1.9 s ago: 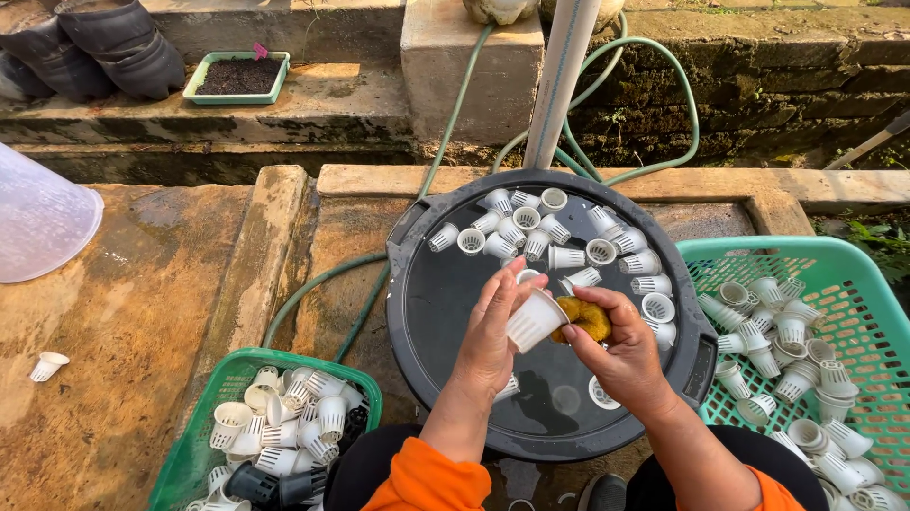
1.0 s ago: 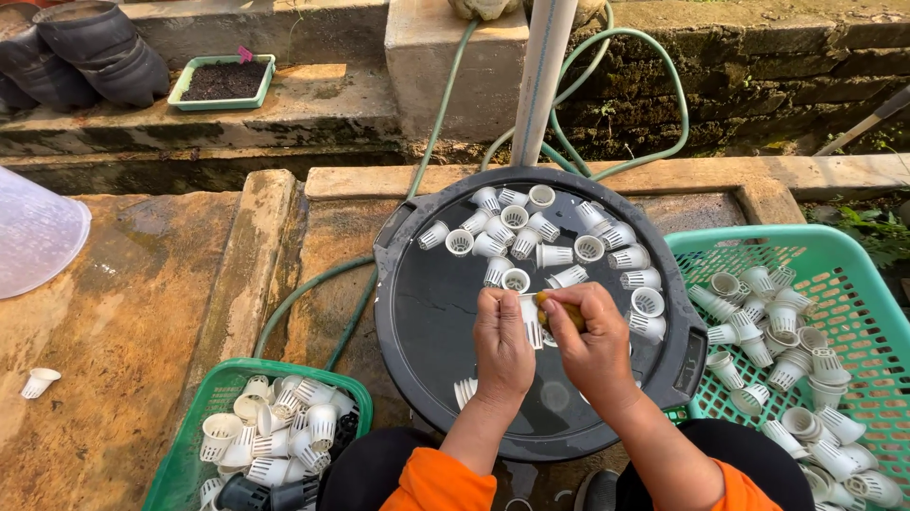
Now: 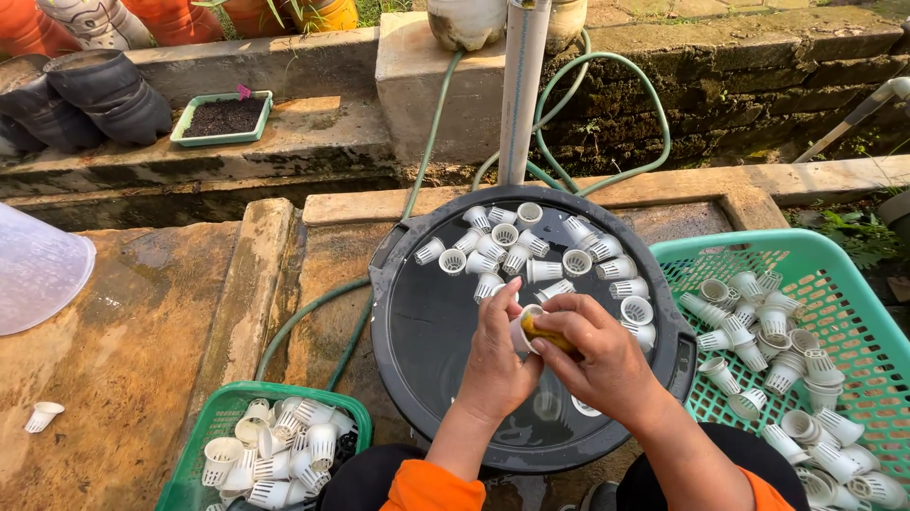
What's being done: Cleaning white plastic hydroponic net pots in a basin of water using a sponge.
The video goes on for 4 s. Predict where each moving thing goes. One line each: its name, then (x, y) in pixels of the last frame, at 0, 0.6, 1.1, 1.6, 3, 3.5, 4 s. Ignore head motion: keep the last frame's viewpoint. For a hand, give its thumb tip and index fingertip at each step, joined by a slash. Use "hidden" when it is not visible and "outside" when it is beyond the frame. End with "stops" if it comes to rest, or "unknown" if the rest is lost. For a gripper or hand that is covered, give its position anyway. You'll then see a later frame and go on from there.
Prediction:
yellow and green sponge: (545, 331) (546, 323) (534, 359) (532, 334) hidden hidden hidden
white plastic net pot: (525, 331) (488, 330) (503, 338) (490, 324) (489, 349) (469, 334) hidden
left hand: (549, 344)/(517, 281) (510, 342)/(479, 325) (515, 357)/(499, 329) (508, 326)/(486, 322) (508, 344)/(493, 345) (492, 337)/(462, 311) (345, 382)/(299, 344)
right hand: (539, 343)/(543, 315) (539, 327)/(550, 307) (546, 361)/(531, 357) (518, 342)/(534, 336) (542, 372)/(536, 350) (536, 360)/(527, 355) (540, 417)/(543, 404)

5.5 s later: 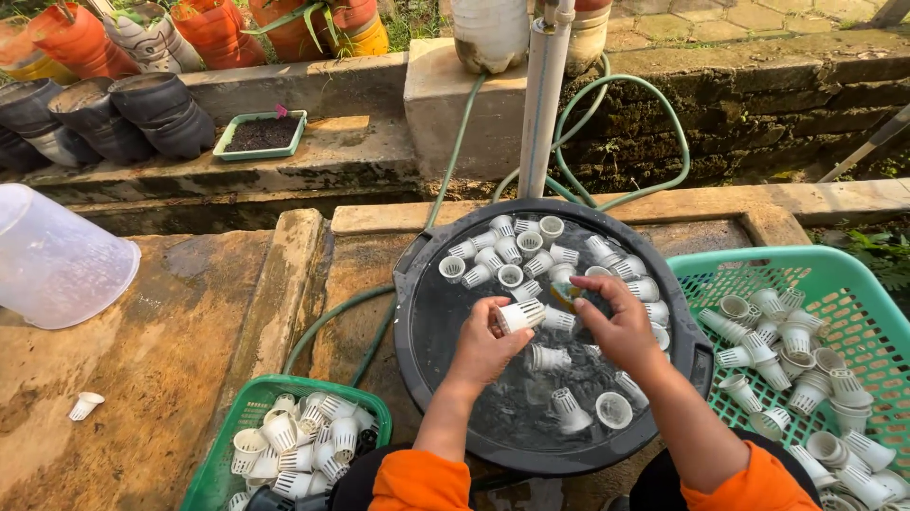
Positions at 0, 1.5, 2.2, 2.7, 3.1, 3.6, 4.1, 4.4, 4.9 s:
yellow and green sponge: (567, 292) hidden (544, 304) (525, 311) (548, 308) (540, 323) (533, 327) (529, 330) (522, 334)
white plastic net pot: (519, 317) (543, 335) (532, 328) (525, 331) (529, 333) (522, 327) (525, 337) (512, 324) (506, 322)
left hand: (528, 332)/(507, 302) (554, 345)/(530, 325) (509, 305)/(527, 310) (501, 319)/(520, 314) (504, 306)/(526, 315) (498, 305)/(526, 314) (506, 306)/(530, 309) (482, 299)/(511, 296) (501, 309)/(491, 308)
right hand: (577, 303)/(573, 283) (566, 302)/(564, 295) (555, 317)/(551, 299) (540, 317)/(537, 307) (560, 309)/(558, 302) (559, 325)/(549, 318) (543, 349)/(530, 338) (568, 339)/(549, 326) (527, 345)/(537, 329)

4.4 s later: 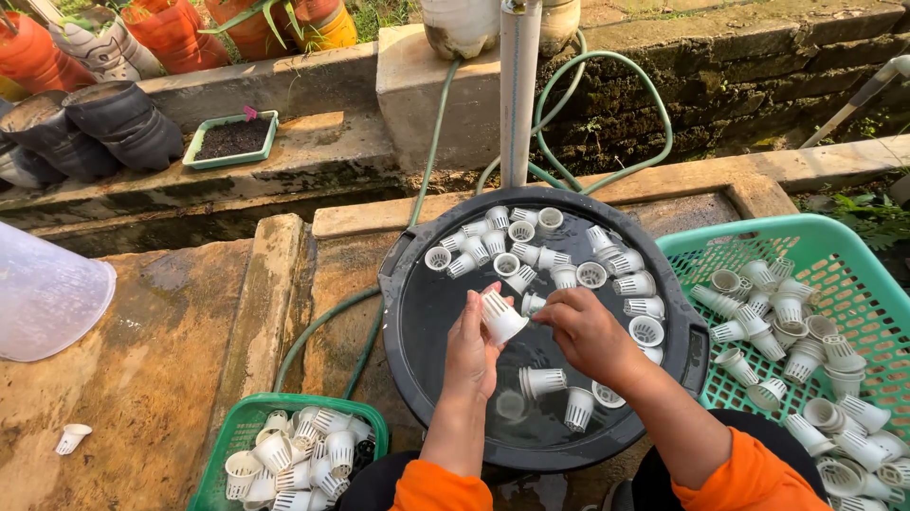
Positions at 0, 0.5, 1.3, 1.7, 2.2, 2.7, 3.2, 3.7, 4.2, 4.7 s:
yellow and green sponge: (517, 323) (511, 328) (538, 306) (520, 322) (540, 327) (522, 324) (539, 319) (525, 321) (519, 325) (501, 341)
white plastic net pot: (500, 317) (494, 316) (488, 325) (498, 320) (507, 328) (519, 325) (505, 330) (502, 327) (500, 331) (493, 331)
left hand: (467, 294)/(498, 287) (487, 302)/(478, 302) (473, 302)/(468, 309) (500, 310)/(488, 311) (496, 305)/(487, 304) (490, 298)/(520, 289) (475, 302)/(503, 304) (469, 304)/(496, 302) (482, 304)/(500, 306) (474, 298)/(483, 301)
right hand: (558, 328)/(538, 317) (516, 339)/(526, 321) (548, 312)/(553, 306) (524, 323)/(531, 317) (542, 308)/(539, 313) (535, 325)/(532, 316) (544, 329)/(544, 297) (529, 340)/(522, 308) (514, 356)/(504, 328) (511, 369)/(488, 347)

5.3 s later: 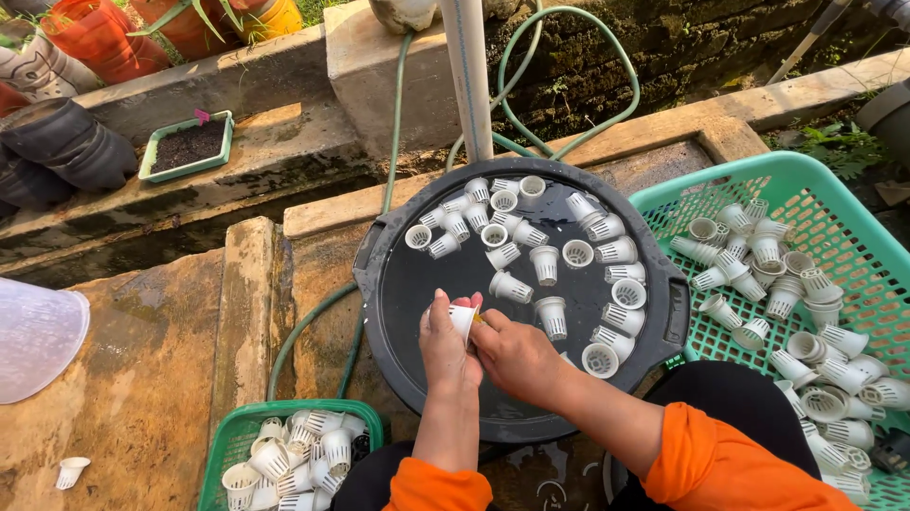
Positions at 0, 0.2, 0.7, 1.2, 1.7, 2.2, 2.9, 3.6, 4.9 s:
yellow and green sponge: (476, 325) (480, 350) (523, 268) (480, 301) (470, 324) (486, 309) (507, 290) (476, 302) (471, 323)
white plastic net pot: (459, 322) (463, 322) (456, 300) (460, 313) (460, 318) (464, 311) (483, 306) (462, 309) (460, 315)
left hand: (436, 292)/(447, 296) (436, 286)/(454, 294) (423, 284)/(448, 284) (450, 289)/(465, 288) (431, 286)/(453, 299) (444, 285)/(468, 296) (451, 290)/(487, 283) (428, 287)/(453, 286) (424, 301)/(455, 298)
right hand: (477, 348)/(473, 333) (481, 341)/(459, 337) (531, 287)/(524, 258) (490, 318)/(478, 308) (489, 332)/(474, 322) (475, 333)/(464, 318) (502, 300)/(502, 282) (484, 321)/(466, 310) (491, 332)/(477, 320)

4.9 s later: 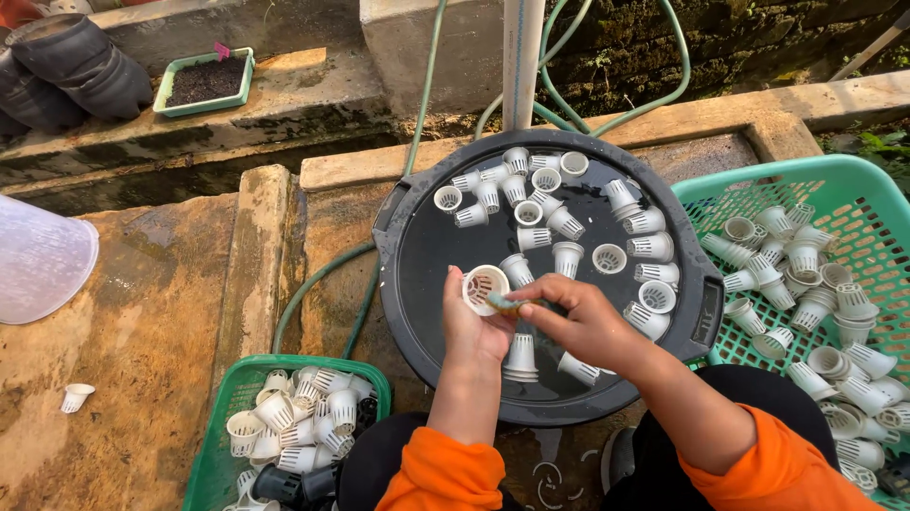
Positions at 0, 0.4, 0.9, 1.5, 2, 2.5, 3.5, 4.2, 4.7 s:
yellow and green sponge: (503, 301) (522, 282) (528, 288) (534, 297) (524, 310) (514, 322) (529, 322) (535, 320) (539, 319)
white plastic net pot: (485, 290) (492, 289) (502, 295) (501, 289) (495, 299) (497, 294) (502, 301) (502, 285) (510, 304)
left hand: (449, 271)/(483, 272) (460, 268)/(492, 258) (436, 266)/(490, 275) (467, 268)/(493, 269) (428, 263)/(479, 278) (432, 274)/(478, 275) (434, 272)/(485, 280) (463, 270)/(490, 267) (483, 265)/(500, 278)
right hand: (524, 313)/(510, 299) (526, 311)/(501, 279) (519, 322)/(507, 319) (539, 316)/(541, 282) (512, 331)/(502, 309) (512, 344)/(501, 305) (528, 337)/(505, 322) (527, 316)/(512, 293) (546, 323)/(540, 331)

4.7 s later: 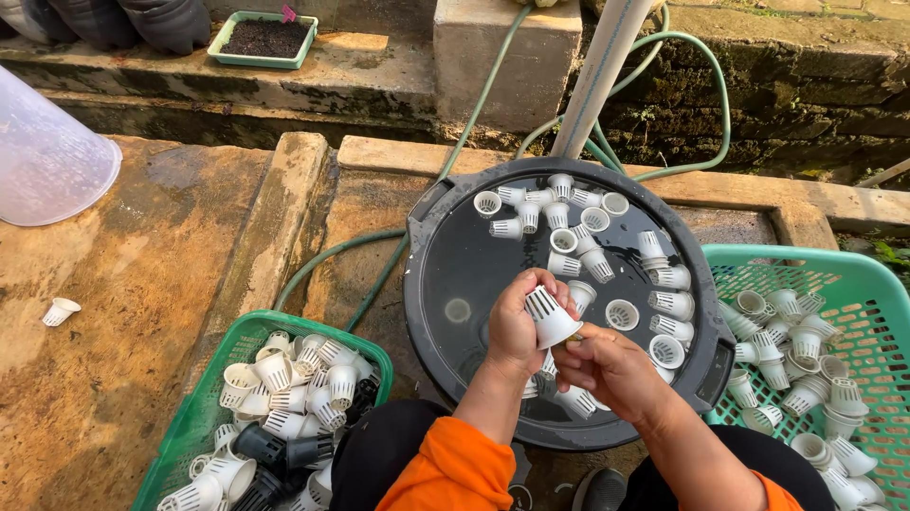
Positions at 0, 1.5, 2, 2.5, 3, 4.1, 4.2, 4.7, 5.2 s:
yellow and green sponge: (572, 339) (560, 304) (633, 272) (635, 275) (609, 301) (563, 283) (551, 317) (614, 266) (615, 281)
white plastic net pot: (550, 318) (515, 287) (547, 284) (598, 316) (593, 314) (518, 296) (518, 306) (513, 275) (525, 305)
left hand: (530, 275)/(546, 291) (482, 266)/(505, 265) (531, 267)/(539, 263) (605, 313)/(594, 295) (620, 327)/(598, 292) (518, 297)/(507, 281) (517, 312)/(505, 296) (499, 271)/(523, 272) (517, 269)/(538, 284)
right hand: (577, 344)/(570, 350) (599, 307)/(575, 303) (680, 271)/(655, 260) (622, 264)/(595, 282) (612, 275)/(588, 270) (554, 303)/(556, 276) (558, 327)/(551, 308) (618, 260)/(614, 250) (602, 274)/(596, 260)

